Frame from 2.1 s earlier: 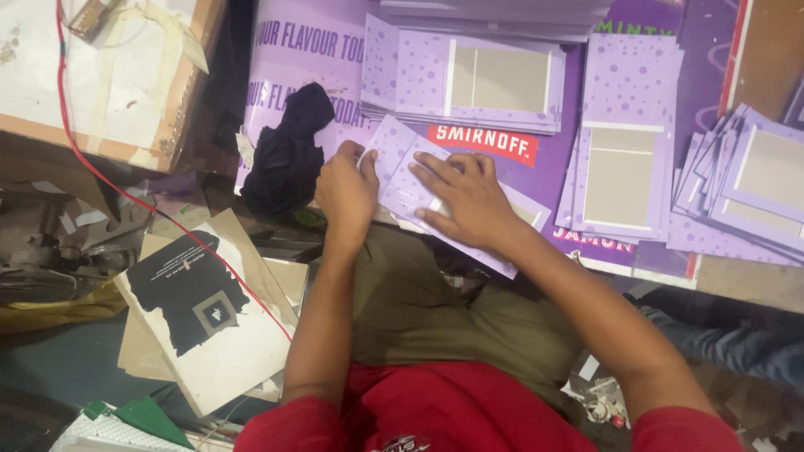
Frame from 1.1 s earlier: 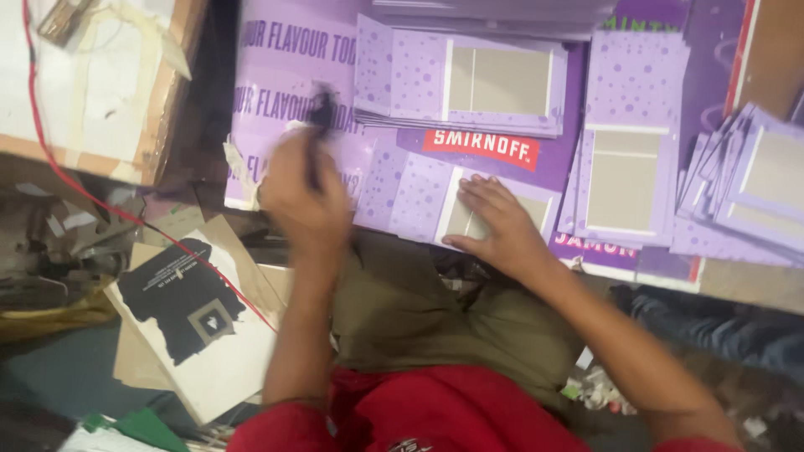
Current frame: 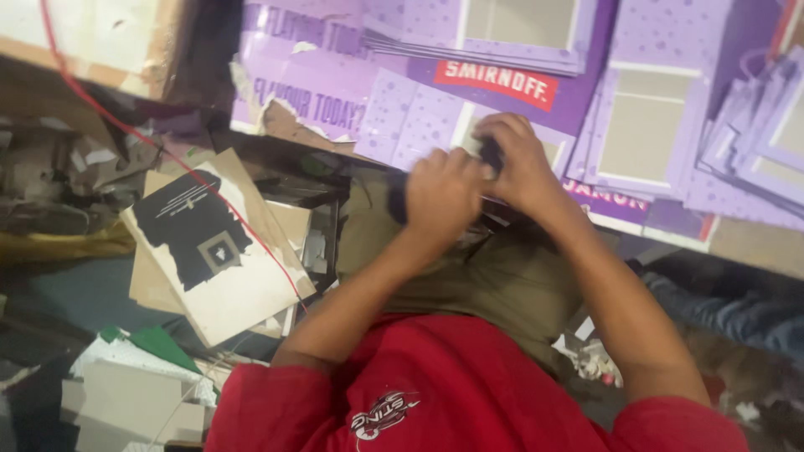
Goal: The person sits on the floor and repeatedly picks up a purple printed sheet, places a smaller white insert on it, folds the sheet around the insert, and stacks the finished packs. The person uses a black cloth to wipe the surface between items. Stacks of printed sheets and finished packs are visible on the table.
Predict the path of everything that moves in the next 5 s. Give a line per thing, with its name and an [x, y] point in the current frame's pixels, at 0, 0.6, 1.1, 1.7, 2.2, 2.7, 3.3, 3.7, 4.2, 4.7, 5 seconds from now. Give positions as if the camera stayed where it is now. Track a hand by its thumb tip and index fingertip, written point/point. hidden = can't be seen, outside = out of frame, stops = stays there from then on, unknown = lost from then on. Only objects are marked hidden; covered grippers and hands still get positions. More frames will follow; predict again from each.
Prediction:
black cloth: [467, 169] [459, 138] [384, 150] [393, 150] [388, 148] [394, 113] [397, 169] [371, 187] [417, 167] [428, 171] [365, 163]
purple dotted card cover: [459, 138] [459, 140] [463, 145] [462, 146] [465, 145] [470, 147] [470, 144] [470, 155] [454, 146] stops
left hand: [470, 167]/[462, 159] [443, 146]/[448, 114] [377, 173]/[379, 161] [381, 162]/[381, 157] [378, 159]/[379, 152] [386, 133]/[386, 134] [392, 159]/[389, 154] [450, 166]/[447, 164] [422, 174]/[421, 167] [427, 176]/[430, 172] [435, 129]/[435, 132]
right hand: [469, 188]/[475, 134] [465, 200]/[479, 116] [401, 201]/[402, 132] [397, 181]/[413, 107] [397, 183]/[411, 113] [396, 185]/[418, 112] [417, 189]/[424, 107] [433, 187]/[442, 92] [431, 197]/[445, 106] stops

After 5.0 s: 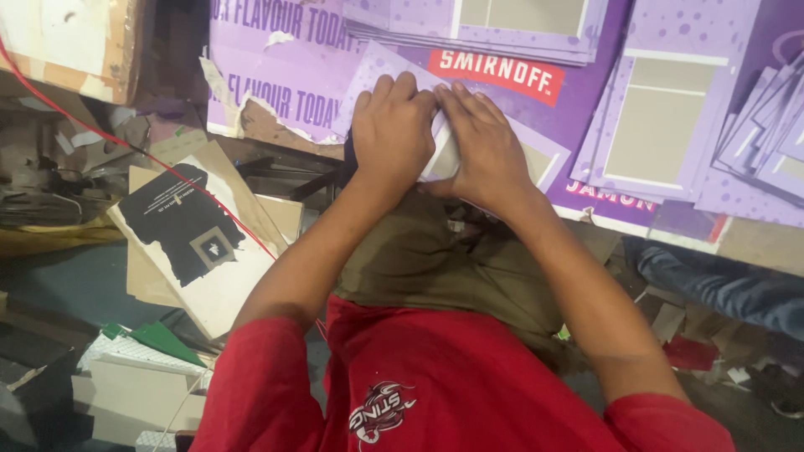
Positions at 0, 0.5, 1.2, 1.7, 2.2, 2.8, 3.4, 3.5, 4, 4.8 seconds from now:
black cloth: [350, 153] [359, 168] [355, 148] [352, 138] [366, 138] [360, 185] [386, 148] [385, 144] [382, 148] [377, 154]
left hand: [427, 113]/[428, 116] [438, 147]/[437, 147] [435, 115]/[435, 115] [431, 99]/[426, 105] [369, 106]/[370, 104] [421, 161]/[418, 157] [404, 146]/[374, 131] [401, 142]/[373, 129] stops
right hand: [426, 190]/[441, 90] [430, 186]/[439, 89] [424, 190]/[450, 76] [426, 190]/[449, 80] [424, 193]/[443, 83] stops

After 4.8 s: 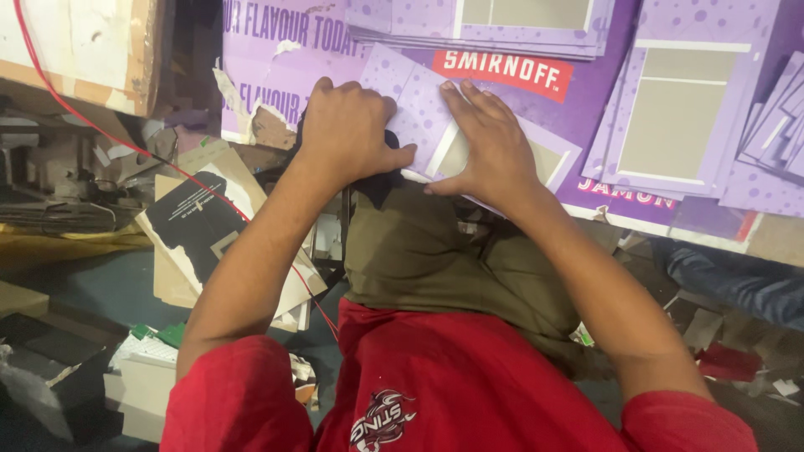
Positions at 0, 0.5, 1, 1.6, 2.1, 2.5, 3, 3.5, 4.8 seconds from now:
black cloth: [383, 157] [375, 152] [341, 81] [296, 90] [306, 143] [507, 124] [423, 107] [334, 80] [244, 69]
purple dotted card cover: [462, 132] [463, 133] [473, 145] [447, 170] [438, 120] [462, 106] [461, 122] [454, 135] [445, 93]
left hand: [409, 150]/[378, 128] [463, 124]/[455, 101] [335, 64]/[318, 50] [244, 80]/[244, 69] [251, 127]/[247, 108] [542, 150]/[553, 109] [466, 97]/[460, 87] [341, 105]/[336, 88] [342, 67]/[342, 49]
right hand: [431, 197]/[448, 86] [439, 181]/[474, 74] [491, 233]/[547, 114] [520, 199]/[516, 154] [483, 214]/[478, 148] [525, 197]/[563, 137] [540, 197]/[629, 74] [533, 220]/[567, 99] [676, 154]/[604, 108]

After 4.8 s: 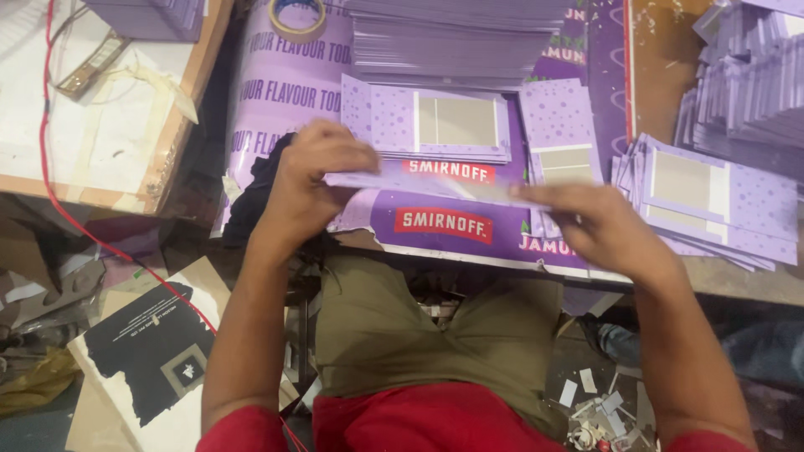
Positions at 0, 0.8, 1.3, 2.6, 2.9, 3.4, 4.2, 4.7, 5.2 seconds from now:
black cloth: [258, 195] [258, 195] [258, 195] [284, 184] [289, 195] [397, 205] [289, 194] [372, 214] [285, 188]
purple dotted card cover: [433, 186] [439, 127] stops
purple dotted card cover: [562, 144] [560, 151] [576, 153] [476, 229] [437, 215] [434, 219] [433, 211] [408, 227] [401, 223]
left hand: [369, 177]/[374, 166] [329, 137]/[330, 110] [329, 131]/[325, 107] [330, 181]/[302, 151] [297, 171]/[286, 154] [416, 219]/[420, 201] [302, 200]/[296, 196] [396, 216]/[394, 196] [329, 180]/[306, 157]
right hand: [559, 212]/[516, 191] [529, 201]/[591, 166] [557, 194]/[604, 158] [550, 204]/[488, 208] [523, 225]/[492, 230] [496, 241]/[484, 250] [502, 240]/[501, 252] [490, 256]/[465, 241] [495, 273]/[458, 248]

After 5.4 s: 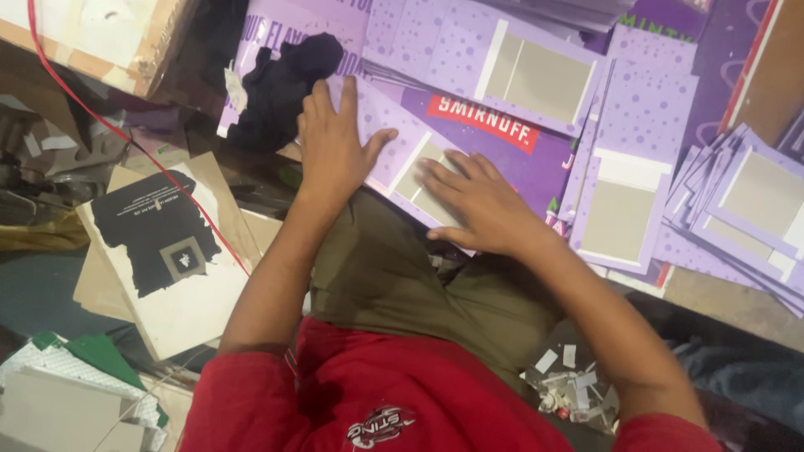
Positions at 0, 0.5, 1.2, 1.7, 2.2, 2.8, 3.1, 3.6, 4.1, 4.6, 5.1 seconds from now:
purple dotted card cover: [408, 161] [438, 181] [437, 189] [429, 180] [454, 79] [460, 48] stops
purple dotted card cover: [636, 166] [636, 166] [636, 166] [636, 166] [636, 166] [640, 169] [633, 167] [670, 183] [689, 179] [689, 186] [725, 183]
left hand: [396, 136]/[351, 81] [444, 210]/[455, 168] [389, 152]/[389, 142] [355, 137]/[355, 128] [347, 65]/[339, 55] [373, 33]/[342, 9] [373, 33]/[346, 11] [451, 95]/[433, 86] [668, 245]/[661, 233] [666, 242]/[660, 232] [613, 214]/[605, 156]
right hand: [435, 237]/[426, 176] [427, 228]/[426, 185] [406, 219]/[397, 171] [400, 219]/[389, 159] [462, 213]/[468, 148] [587, 199]/[659, 166] [586, 198]/[667, 167] [656, 203]/[686, 167] [674, 196]/[691, 165] [671, 199]/[683, 170] [735, 186]/[757, 160]

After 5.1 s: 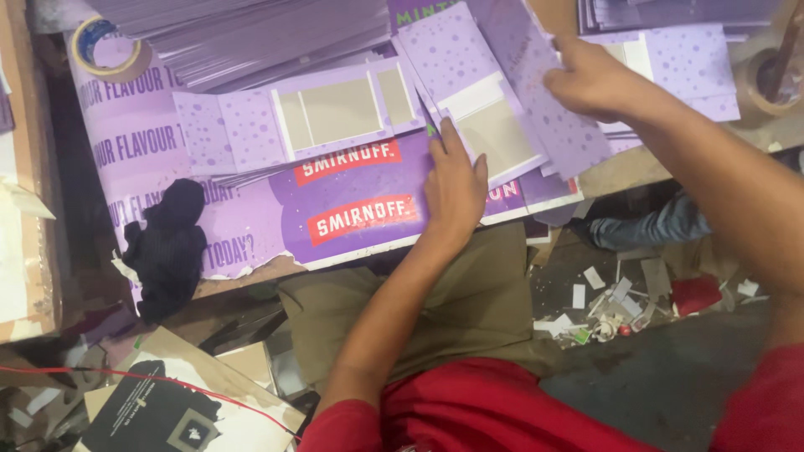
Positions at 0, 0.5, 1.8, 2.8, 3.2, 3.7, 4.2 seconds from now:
black cloth: [167, 249] [166, 231] [231, 209] [267, 230] [91, 301] [309, 230] [154, 249]
purple dotted card cover: [543, 82] [363, 243] [341, 210] [335, 226] [315, 250] [329, 220] [332, 224]
left hand: [480, 160]/[441, 123] [209, 231]/[152, 216] [259, 216]/[232, 202] [255, 242]/[255, 244] [71, 338]/[117, 328] [331, 232]/[328, 215] [190, 226]/[148, 213]
right hand: [552, 78]/[558, 49] [403, 214]/[388, 202] [427, 254]/[429, 161] [412, 241]/[376, 163] [425, 203]/[399, 212] [416, 221]/[388, 220] [440, 228]/[395, 227]

